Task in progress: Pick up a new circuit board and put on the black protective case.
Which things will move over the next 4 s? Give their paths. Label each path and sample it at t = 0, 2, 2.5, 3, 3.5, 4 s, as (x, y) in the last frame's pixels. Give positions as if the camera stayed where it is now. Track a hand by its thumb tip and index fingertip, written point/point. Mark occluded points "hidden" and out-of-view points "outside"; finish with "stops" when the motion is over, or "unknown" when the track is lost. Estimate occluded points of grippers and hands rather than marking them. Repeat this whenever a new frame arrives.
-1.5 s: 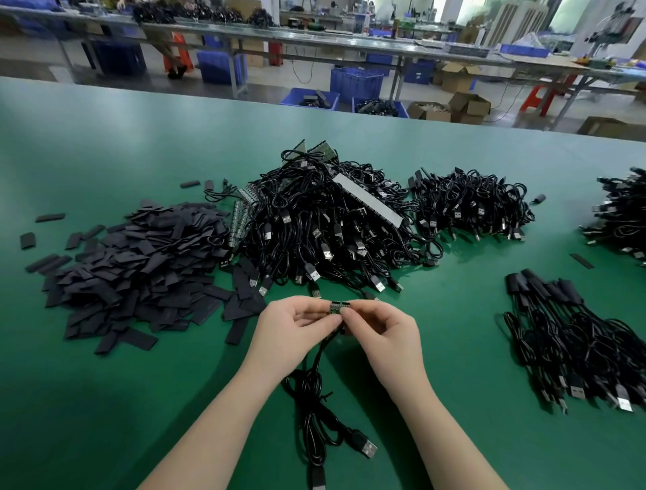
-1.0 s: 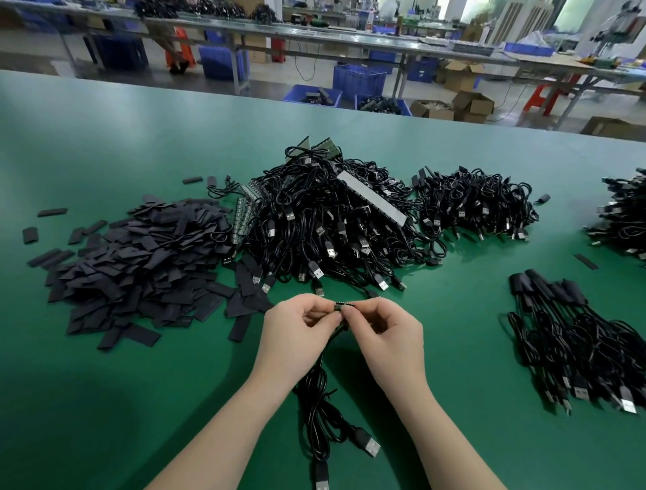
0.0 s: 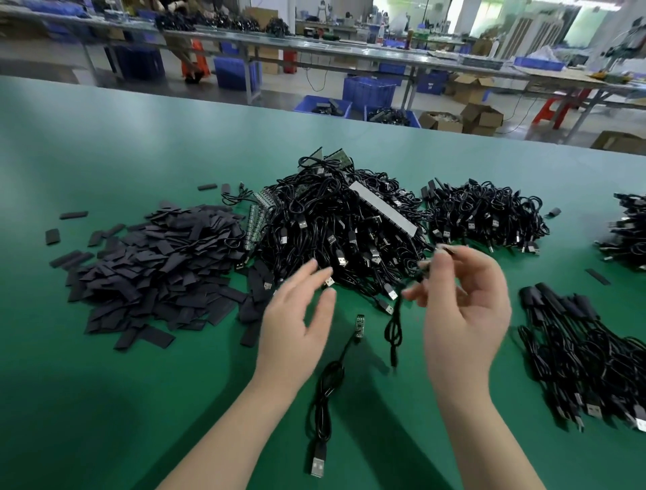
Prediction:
black USB cable with small circuit board: (395, 321) hidden hidden (265, 333) (261, 334) (260, 336)
flat black protective sleeve: hidden hidden hidden (379, 275) (393, 302) (392, 306)
right hand: (442, 253)/(442, 251) (216, 302)/(203, 292) (228, 303)/(212, 286) (378, 283)/(378, 262) (391, 302)/(401, 294) (386, 305)/(393, 293)

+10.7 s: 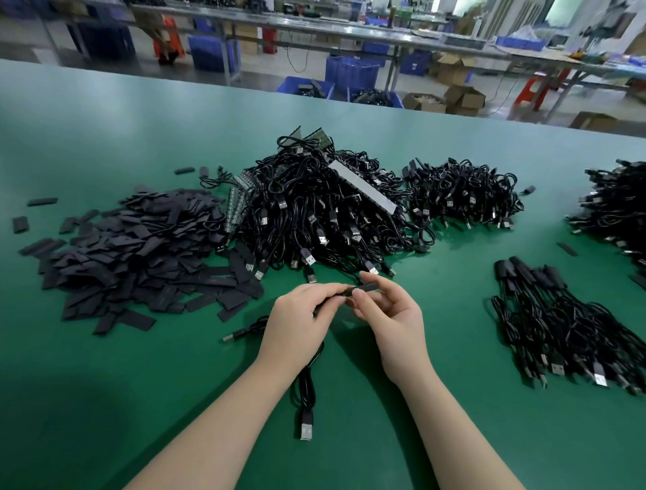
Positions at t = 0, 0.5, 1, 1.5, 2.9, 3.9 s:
left hand: (339, 297)/(349, 283) (337, 300)/(347, 288) (340, 301)/(345, 289) (343, 306)/(348, 288) (343, 305)/(345, 293) (337, 310)/(342, 296)
right hand: (354, 293)/(358, 275) (352, 299)/(355, 287) (353, 297)/(356, 282) (354, 294)/(364, 273) (355, 294)/(355, 291) (346, 304)/(353, 295)

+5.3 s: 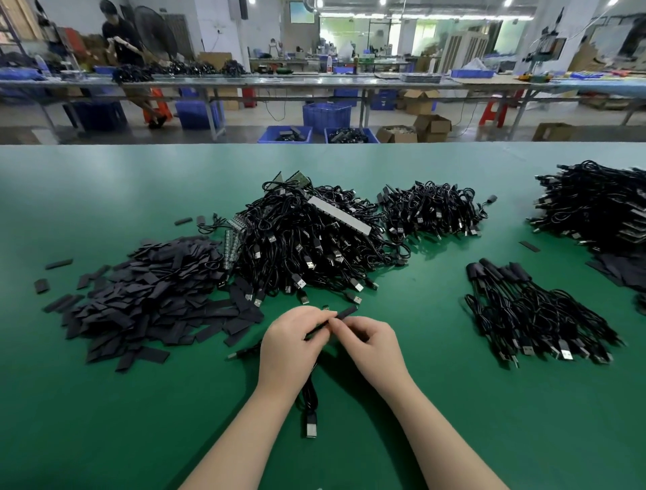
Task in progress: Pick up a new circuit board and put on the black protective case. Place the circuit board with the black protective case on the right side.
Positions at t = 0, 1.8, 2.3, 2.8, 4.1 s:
black USB cable with small circuit board: (309, 392) hidden hidden (258, 320) (260, 319)
flat black protective sleeve: hidden hidden hidden (354, 264) (344, 302)
right hand: (330, 321)/(327, 337) (217, 319)/(227, 309) (223, 313)/(227, 314) (343, 264)/(342, 257) (334, 309)/(336, 298)

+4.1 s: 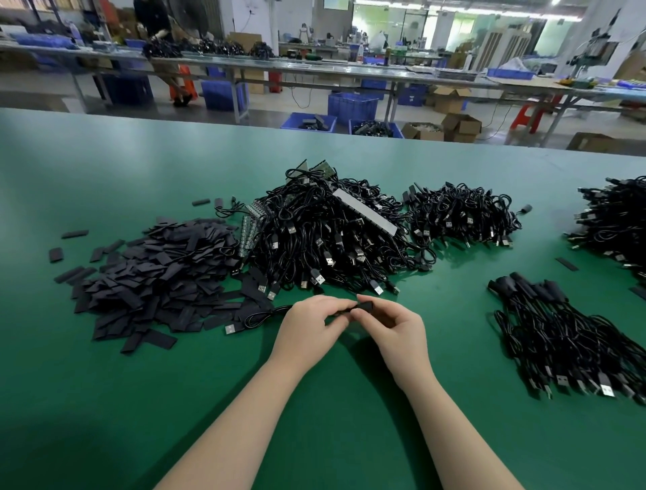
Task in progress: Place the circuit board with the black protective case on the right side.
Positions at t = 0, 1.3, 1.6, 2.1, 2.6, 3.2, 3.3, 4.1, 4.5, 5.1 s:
black USB cable with small circuit board: (273, 314) (273, 316) (275, 317) (271, 319) (268, 324) (269, 326) (270, 326) (270, 327) stops
flat black protective sleeve: (364, 306) (384, 299) (381, 299) (377, 299) (379, 298) (378, 298) (379, 298) (375, 299) stops
left hand: (348, 313)/(357, 299) (343, 305)/(347, 301) (347, 309)/(352, 288) (348, 308)/(349, 293) (345, 306)/(347, 294) (346, 307)/(350, 287) (346, 306)/(350, 288) (347, 308)/(351, 293) (354, 316)/(359, 299) (356, 313)/(356, 302)
right hand: (352, 312)/(356, 301) (376, 298)/(382, 294) (376, 299)/(380, 299) (374, 299)/(380, 299) (376, 299)/(382, 298) (374, 301)/(379, 297) stops

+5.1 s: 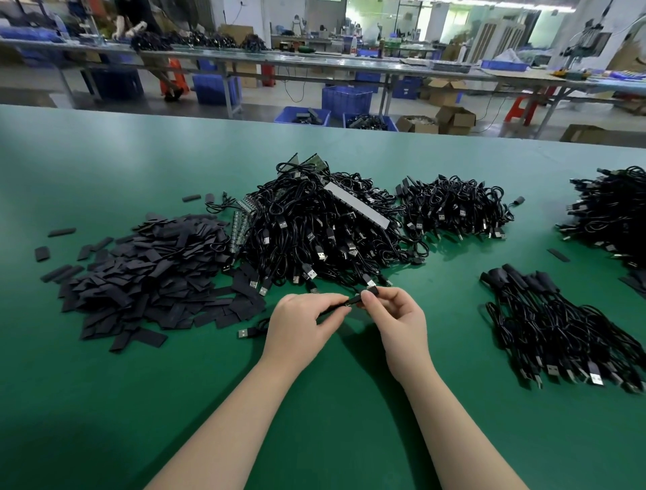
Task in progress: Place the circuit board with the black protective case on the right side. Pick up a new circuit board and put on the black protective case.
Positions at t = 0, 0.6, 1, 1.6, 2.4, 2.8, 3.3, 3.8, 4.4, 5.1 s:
black USB cable with small circuit board: (265, 325) (264, 327) (264, 328) (263, 337) (341, 307) (343, 300) (489, 294) (502, 340) hidden hidden
flat black protective sleeve: (365, 295) (364, 296) (362, 297) (358, 293) (373, 286) (367, 282) (492, 217) hidden hidden hidden
circuit board strip with black cables: (356, 204) (356, 204) (356, 204) (356, 204) (356, 204) (356, 204) (356, 204) (356, 204) (352, 192) (442, 57)
left hand: (347, 308)/(347, 297) (345, 309)/(347, 298) (345, 310)/(345, 300) (342, 312)/(344, 297) (346, 314)/(348, 294) (335, 309)/(341, 296) (328, 289)/(335, 283) (333, 288)/(342, 295) (332, 288)/(335, 304) (334, 291)/(336, 308)
right hand: (362, 295)/(367, 294) (356, 301)/(363, 298) (353, 300)/(361, 298) (352, 298)/(359, 276) (363, 295)/(356, 304) (345, 305)/(342, 301) (490, 245)/(485, 257) (469, 268)/(486, 256) (376, 201)/(371, 198) (466, 52)/(471, 46)

